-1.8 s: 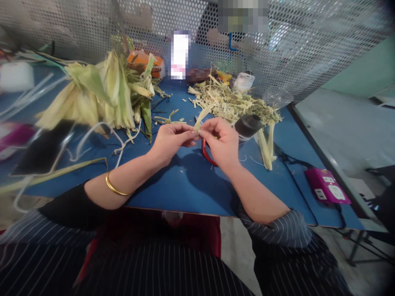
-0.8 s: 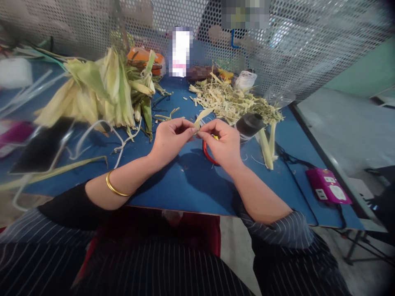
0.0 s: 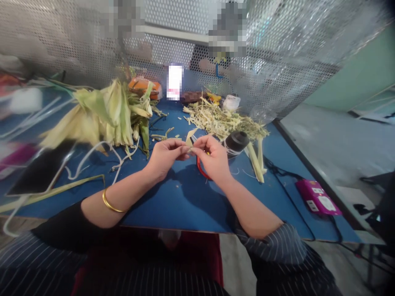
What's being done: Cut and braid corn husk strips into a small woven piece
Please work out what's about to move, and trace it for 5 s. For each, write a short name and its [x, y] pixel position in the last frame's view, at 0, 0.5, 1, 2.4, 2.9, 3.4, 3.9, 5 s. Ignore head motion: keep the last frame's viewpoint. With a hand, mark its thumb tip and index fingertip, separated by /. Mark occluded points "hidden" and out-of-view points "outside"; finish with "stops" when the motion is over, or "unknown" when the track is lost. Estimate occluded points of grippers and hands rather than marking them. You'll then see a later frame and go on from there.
pale corn husk strip: [189, 140] [188, 141] [194, 143] [191, 142] [190, 143] [188, 143] [187, 143] [193, 151]
left hand: [193, 147]/[189, 149] [190, 147]/[189, 147] [191, 151]/[193, 149] [190, 148]/[190, 150] [190, 149]/[188, 147] [189, 150]/[188, 148] [191, 146]/[187, 149] [188, 154]/[189, 154]

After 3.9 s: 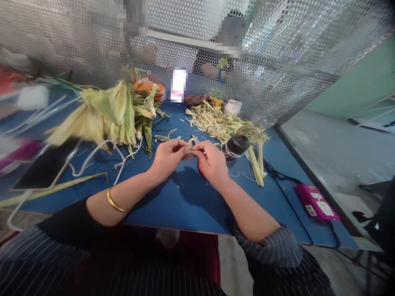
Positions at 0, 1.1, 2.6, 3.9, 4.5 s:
pale corn husk strip: [190, 145] [195, 153] [188, 147] [185, 139] [184, 143]
red and yellow handled scissors: [200, 160] [200, 160] [206, 157] [207, 175] [204, 176]
left hand: [194, 148]/[189, 151] [190, 155]/[191, 155] [187, 145]/[185, 147] [184, 141]/[182, 141] [188, 145]/[186, 146]
right hand: [195, 151]/[193, 152] [193, 152]/[194, 154] [214, 162]/[216, 156] [200, 188]/[206, 166] [201, 181]/[200, 168]

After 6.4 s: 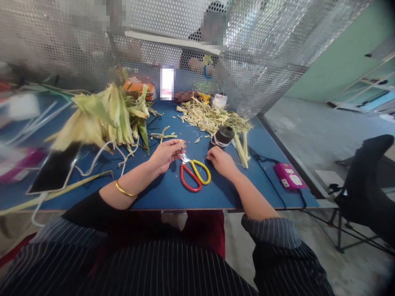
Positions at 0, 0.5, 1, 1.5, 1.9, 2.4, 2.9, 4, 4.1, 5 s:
pale corn husk strip: [182, 144] [189, 150] [186, 149] [177, 141] [177, 141] [178, 141] [176, 140] [180, 139] stops
red and yellow handled scissors: [191, 169] [191, 169] [191, 169] [187, 168] [211, 177] [215, 168] [216, 171] [205, 152] [221, 165] [221, 165]
length of thin white thread: [208, 154] [212, 158] [192, 152] [175, 153] [172, 156] [173, 157] [172, 156] [177, 157] [176, 156] [193, 157]
left hand: [184, 144]/[185, 143] [189, 150]/[190, 149] [186, 151]/[189, 149] [176, 141]/[179, 139] [179, 142]/[180, 141] [179, 143]/[180, 140] [178, 143]/[180, 139] [182, 139]/[182, 139] stops
right hand: [209, 157]/[209, 158] [211, 170]/[206, 165] [179, 180]/[176, 179] [200, 179]/[194, 162] [210, 184]/[208, 176] [215, 168]/[210, 168] [220, 168]/[211, 171] [197, 159]/[197, 156] [187, 157]/[187, 157] [193, 147]/[195, 143]

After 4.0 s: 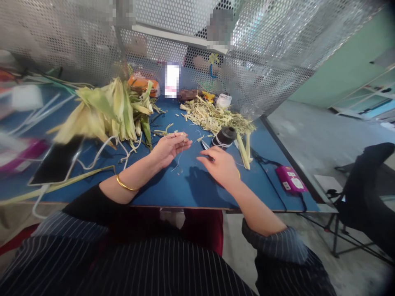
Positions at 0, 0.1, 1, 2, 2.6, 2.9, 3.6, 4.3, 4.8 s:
pale corn husk strip: [184, 136] [184, 136] [184, 137] [197, 133] [195, 135] [192, 137] stops
red and yellow handled scissors: [209, 150] [224, 165] stops
cross-shaped woven husk piece: [165, 132] [165, 132] [165, 132] [165, 132] [170, 131] [180, 132] [185, 138] stops
length of thin white thread: [180, 155] [179, 154] [196, 156] stops
left hand: [186, 137]/[185, 137] [187, 137]/[186, 138] [188, 137]/[187, 140] [165, 116]/[168, 131] [168, 129]/[168, 132] [179, 130]/[178, 135] [184, 135]/[182, 140] [188, 134]/[189, 135] [184, 135]/[189, 136]
right hand: [200, 158]/[199, 154] [190, 155]/[190, 155] [197, 146]/[199, 142] [199, 134]/[199, 137] [196, 136]/[197, 139] [194, 138]/[195, 140] stops

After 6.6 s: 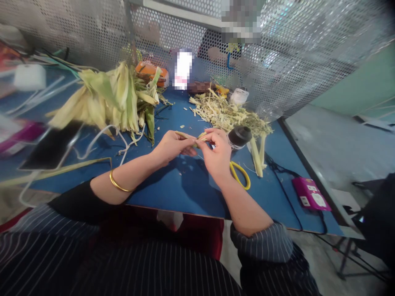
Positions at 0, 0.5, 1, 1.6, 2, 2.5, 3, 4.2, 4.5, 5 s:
pale corn husk strip: [202, 138] [204, 138] [206, 136] [207, 137] [206, 138] [203, 141] [198, 142] [194, 141] [198, 143] [193, 140]
left hand: [198, 141]/[200, 144] [199, 140]/[198, 146] [201, 142]/[200, 141] [201, 142]/[196, 141] [199, 143]/[196, 141] [198, 144]/[195, 142] [198, 142]/[196, 141] [196, 141]/[194, 147] [196, 146]/[195, 150] [193, 139]/[192, 145]
right hand: [201, 140]/[201, 144] [201, 139]/[206, 133] [204, 136]/[210, 135] [203, 138]/[209, 135] [201, 139]/[209, 137] [197, 142]/[196, 139] [201, 142]/[198, 144] [200, 140]/[197, 143] [196, 141]/[200, 146] [202, 140]/[195, 141]

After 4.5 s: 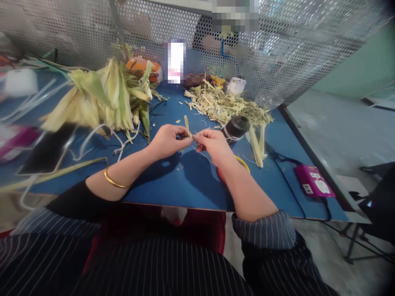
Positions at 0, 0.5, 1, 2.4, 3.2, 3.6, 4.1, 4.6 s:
pale corn husk strip: [193, 136] [187, 134] [192, 135] [194, 127] [189, 125] [194, 128] [191, 137] [192, 139]
cross-shaped woven husk piece: [189, 134] [182, 137] [187, 133] [182, 132] [180, 134] [185, 137] stops
length of thin white thread: [202, 155] [197, 150] [200, 153] [200, 147] [196, 133] [188, 154] [189, 147] [185, 151]
left hand: [191, 140]/[190, 144] [188, 133]/[187, 139] [193, 137]/[189, 142] [191, 129]/[190, 134] [188, 129]/[187, 134] [191, 132]/[189, 137] [193, 136]/[190, 142] [196, 140]/[192, 144]
right hand: [191, 135]/[195, 140] [196, 133]/[189, 134] [197, 133]/[194, 138] [196, 138]/[200, 140] [203, 132]/[202, 136] [195, 142]/[194, 146] [197, 137]/[195, 141] [197, 137]/[197, 141]

